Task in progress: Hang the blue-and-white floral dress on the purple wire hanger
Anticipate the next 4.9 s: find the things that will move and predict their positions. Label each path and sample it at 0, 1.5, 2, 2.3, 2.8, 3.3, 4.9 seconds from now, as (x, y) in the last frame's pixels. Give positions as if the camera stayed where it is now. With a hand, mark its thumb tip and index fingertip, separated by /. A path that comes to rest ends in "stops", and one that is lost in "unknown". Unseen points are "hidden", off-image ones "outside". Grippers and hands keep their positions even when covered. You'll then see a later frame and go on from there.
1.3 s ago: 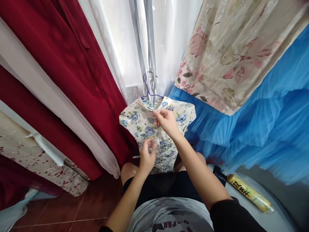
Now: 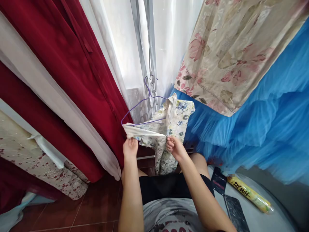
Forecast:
blue-and-white floral dress: (167, 132) (170, 135) (163, 134) (156, 128) (159, 132) (164, 134) (161, 131)
purple wire hanger: (151, 105) (151, 105) (151, 105) (149, 99) (151, 96) (154, 97) (163, 86)
right hand: (168, 134)/(170, 139) (169, 98)/(170, 99) (166, 102)/(166, 104) (165, 100)/(165, 103) (178, 103)/(176, 107) (183, 94)/(182, 96) (196, 96)/(188, 99)

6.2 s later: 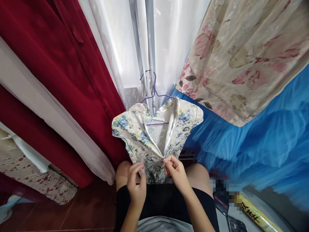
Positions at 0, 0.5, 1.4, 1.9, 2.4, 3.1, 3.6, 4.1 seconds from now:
blue-and-white floral dress: (155, 139) (157, 133) (157, 131) (164, 127) (176, 141) (171, 181) (156, 151) (147, 133)
left hand: (145, 169)/(141, 162) (161, 162)/(163, 165) (150, 105)/(151, 107) (119, 124)/(119, 131) (163, 139)/(167, 142) (177, 202)/(166, 190) (130, 144)/(130, 141) (125, 123)/(126, 120)
right hand: (164, 159)/(164, 165) (160, 125)/(163, 133) (158, 117)/(161, 120) (157, 136)/(161, 140) (184, 151)/(187, 146) (192, 199)/(189, 196) (177, 141)/(173, 133) (166, 118)/(168, 122)

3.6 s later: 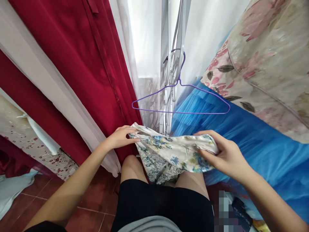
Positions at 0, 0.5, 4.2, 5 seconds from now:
blue-and-white floral dress: (169, 155) (160, 131) (153, 135) (153, 127)
purple wire hanger: (180, 94) (177, 93) (166, 92) (166, 92)
left hand: (139, 140)/(139, 136) (136, 116)/(137, 113) (136, 148)/(146, 141) (154, 155)/(145, 150)
right hand: (200, 148)/(196, 136) (185, 116)/(186, 121) (175, 175)/(170, 175) (169, 156)/(172, 168)

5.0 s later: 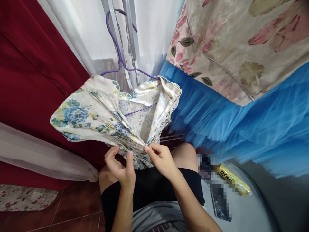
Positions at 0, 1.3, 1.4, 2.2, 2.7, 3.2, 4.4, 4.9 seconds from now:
blue-and-white floral dress: (123, 122) (127, 124) (127, 123) (130, 127) (125, 124) (143, 115) (164, 170) (151, 134)
left hand: (130, 152)/(118, 150) (148, 156)/(148, 155) (148, 155)/(148, 152) (138, 145)/(138, 146) (112, 92)/(113, 94) (94, 135)/(93, 135) (150, 179)/(149, 176) (125, 145)/(117, 157)
right hand: (146, 148)/(150, 158) (149, 152)/(150, 164) (148, 152)/(149, 164) (124, 88)/(119, 100) (128, 103)/(133, 116) (137, 134)/(138, 145) (174, 168)/(175, 161) (157, 83)/(159, 87)

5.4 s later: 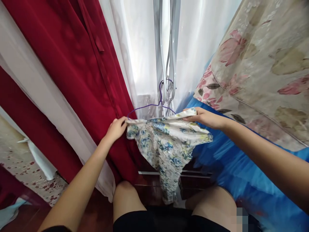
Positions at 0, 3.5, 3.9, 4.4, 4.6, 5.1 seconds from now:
blue-and-white floral dress: (167, 145) hidden (169, 155) (175, 165) (178, 160) (174, 159)
purple wire hanger: (159, 110) (179, 116) stops

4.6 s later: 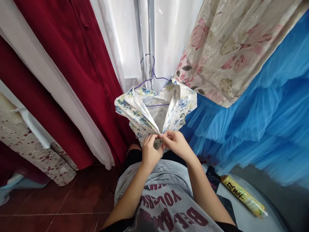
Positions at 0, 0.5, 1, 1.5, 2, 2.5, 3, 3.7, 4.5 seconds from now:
blue-and-white floral dress: (154, 117) (152, 118) (156, 122) (154, 122) (152, 117) (163, 120) (170, 132) (157, 134) (151, 123)
left hand: (163, 141)/(162, 139) (163, 141)/(167, 140) (150, 99)/(151, 92) (155, 87)/(157, 89) (111, 84)/(115, 87) (141, 116)/(142, 118) (169, 113)/(170, 112) (136, 130)/(130, 132) unknown
right hand: (160, 135)/(164, 143) (162, 99)/(163, 104) (158, 87)/(160, 95) (158, 94)/(164, 100) (156, 111)/(160, 114) (172, 120)/(174, 124) (163, 121)/(163, 124) (171, 116)/(170, 115) (160, 107)/(163, 110)

